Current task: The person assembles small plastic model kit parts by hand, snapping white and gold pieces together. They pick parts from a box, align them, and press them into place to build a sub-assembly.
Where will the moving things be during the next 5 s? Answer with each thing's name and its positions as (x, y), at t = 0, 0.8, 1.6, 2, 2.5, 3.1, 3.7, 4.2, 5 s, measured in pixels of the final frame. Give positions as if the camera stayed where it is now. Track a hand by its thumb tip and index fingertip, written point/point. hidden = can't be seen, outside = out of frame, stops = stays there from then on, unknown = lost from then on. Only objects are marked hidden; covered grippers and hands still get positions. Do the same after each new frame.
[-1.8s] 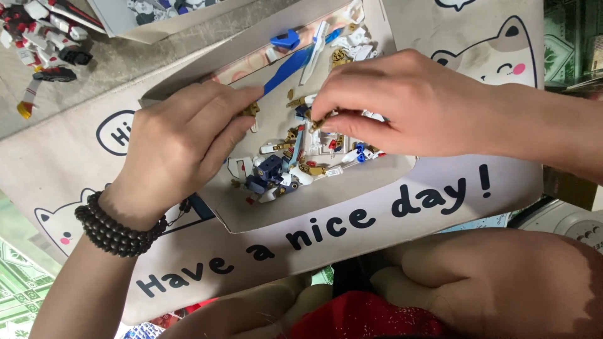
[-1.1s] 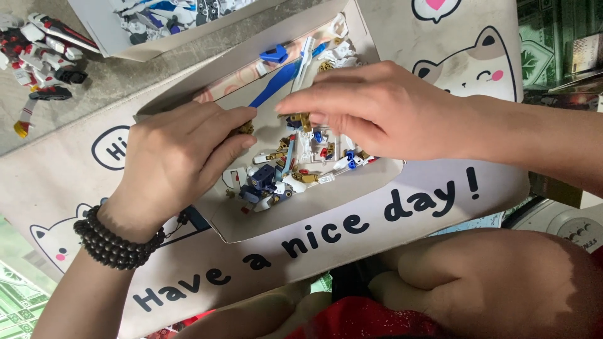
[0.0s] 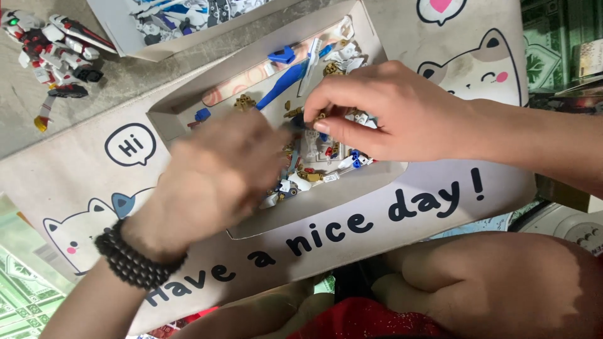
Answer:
gold plastic frame piece: (319, 117) (311, 117) (313, 125) (309, 160) (257, 160) (265, 127) (265, 89) (334, 126) hidden
tiny dark gold joint piece: hidden hidden (278, 114) (277, 142) (263, 133) (251, 126) (269, 145) (283, 161) hidden
left hand: (266, 168)/(287, 140) (259, 160)/(263, 149) (264, 120)/(263, 113) (258, 141)/(251, 141) (229, 171)/(225, 159) (240, 132)/(238, 125) (213, 107)/(207, 87) (281, 180)/(286, 163) unknown
right hand: (326, 126)/(316, 119) (325, 131)/(307, 110) (325, 152)/(309, 123) (317, 182)/(308, 158) (278, 174)/(273, 154) (280, 140)/(262, 119) (283, 110)/(262, 93) (352, 136)/(335, 118) outside/(327, 1)

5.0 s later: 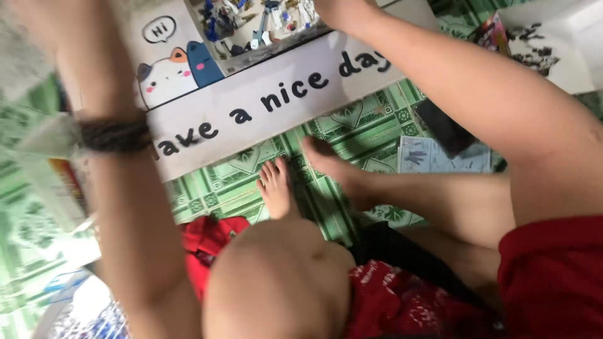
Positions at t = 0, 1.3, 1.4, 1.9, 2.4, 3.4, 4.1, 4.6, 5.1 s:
shallow cardboard box of mixed model parts: (259, 21) (259, 21) (259, 21) (259, 21) (320, 155) (302, 151) stops
tiny dark gold joint piece: hidden (284, 235) (280, 232) hidden hidden (269, 74) (274, 76) stops
right hand: outside/(326, 8) (368, 164)/(365, 164) (366, 168)/(365, 167) (387, 102)/(386, 95) (360, 119)/(358, 109) (280, 76)/(274, 71) (281, 78)/(278, 73) (280, 78)/(278, 75) (285, 76)/(281, 72)

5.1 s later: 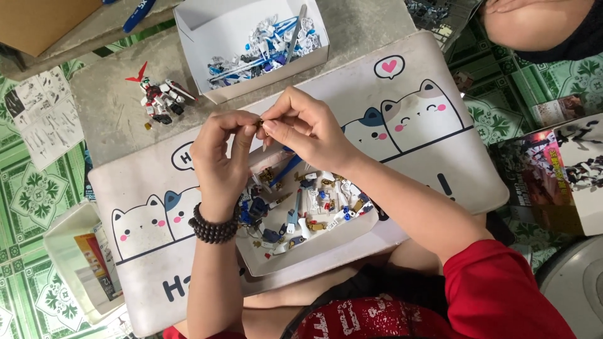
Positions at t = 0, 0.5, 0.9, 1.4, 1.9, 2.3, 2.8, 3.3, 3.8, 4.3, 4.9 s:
gold plastic frame piece: (261, 123) (264, 122) (261, 126) (264, 119) (268, 119) (269, 121) (245, 117) (240, 115) (249, 120) (246, 118) (260, 128)
left hand: (247, 123)/(251, 122) (247, 119)/(252, 121) (247, 120)/(252, 120) (253, 120)/(261, 115) (256, 121)/(265, 118) (240, 125)/(249, 110) (240, 122)/(240, 117) (231, 120)/(236, 115) (239, 116)/(248, 114) (236, 121)/(243, 114) (254, 129)/(255, 123)
right hand: (269, 125)/(263, 120) (271, 123)/(266, 118) (270, 123)/(265, 120) (269, 120)/(267, 119) (272, 118)/(271, 120) (271, 118)/(271, 115) (268, 158)/(271, 158) (288, 188)/(286, 185) (277, 179)/(280, 172) (274, 171)/(274, 166) (271, 125)/(266, 118)

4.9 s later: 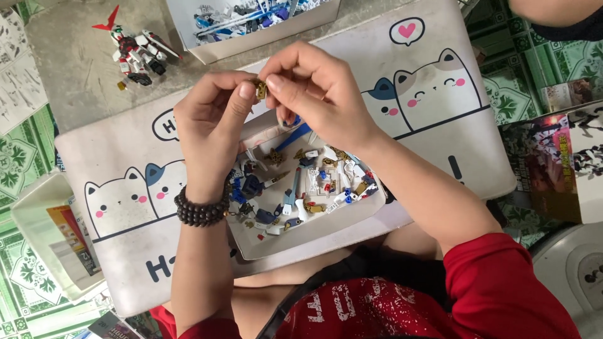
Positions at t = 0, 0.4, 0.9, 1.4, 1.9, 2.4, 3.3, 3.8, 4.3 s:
gold plastic frame piece: (258, 89) (259, 87) (253, 84) (253, 77) (254, 82) (256, 76) (248, 96) (258, 103) (270, 93)
small gold plastic bracket: (264, 88) (269, 91) (264, 83) (262, 74) (263, 80) (263, 76) (266, 92) (268, 102) (280, 93)
left hand: (251, 90)/(252, 83) (249, 93)/(253, 78) (248, 92)/(241, 82) (249, 91)/(238, 80) (249, 93)/(237, 88) (249, 93)/(239, 80) (234, 97)/(234, 109) (230, 93)/(244, 92) (256, 98)/(254, 91)
right hand: (273, 86)/(267, 76) (275, 84)/(270, 80) (267, 97)/(261, 77) (267, 93)/(259, 63) (265, 96)/(258, 67) (266, 98)/(257, 69) (262, 108)/(252, 106) (271, 106)/(263, 98) (278, 103)/(270, 92)

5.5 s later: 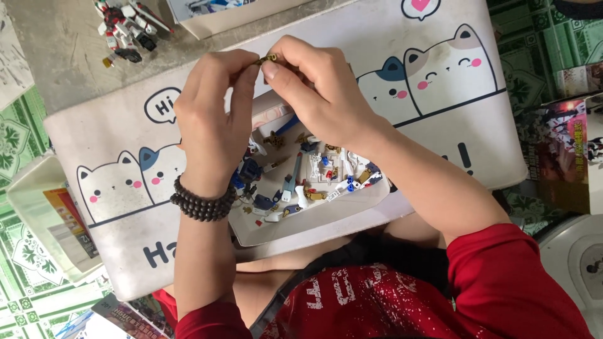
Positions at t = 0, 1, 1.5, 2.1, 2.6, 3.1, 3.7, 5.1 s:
gold plastic frame piece: (263, 60) (262, 66) (246, 59) (245, 65) (244, 67) (247, 72) (248, 70) (256, 66)
left hand: (251, 71)/(253, 59) (256, 72)/(254, 62) (240, 60)/(237, 55) (235, 58)/(240, 53) (233, 58)/(238, 55) (237, 62)/(241, 60) (237, 58)/(243, 58) (244, 58)/(246, 53)
right hand: (268, 72)/(275, 82) (273, 66)/(274, 93) (281, 68)/(280, 94) (310, 134)/(312, 130) (299, 140)/(300, 132) (318, 181)/(318, 186) (338, 157)/(325, 143) (304, 121)/(307, 119)

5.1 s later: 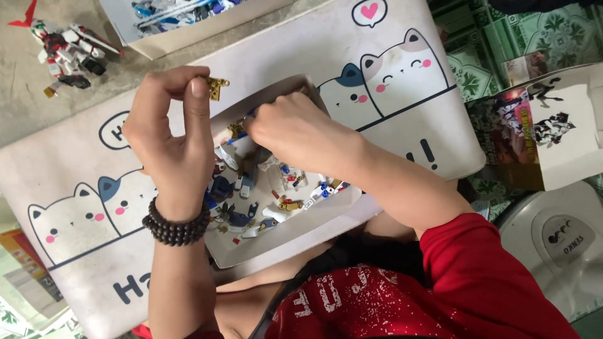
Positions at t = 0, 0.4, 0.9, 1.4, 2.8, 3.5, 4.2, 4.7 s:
small gold plastic connector: hidden hidden (248, 103) (239, 82) (233, 75) (234, 80) (227, 85) (225, 89)
left hand: (202, 81)/(204, 76) (206, 80)/(205, 77) (212, 88)/(215, 86) (212, 86)/(212, 84) (228, 96)/(220, 78) (230, 96)/(219, 80) (215, 101)/(208, 83) (211, 100)/(207, 84)
right hand: (272, 135)/(274, 133) (276, 120)/(273, 119) (260, 101)/(257, 95) (251, 77)/(253, 77) (249, 68)/(247, 68) (242, 76)/(239, 78) (235, 81)/(226, 77) (235, 91)/(228, 86)

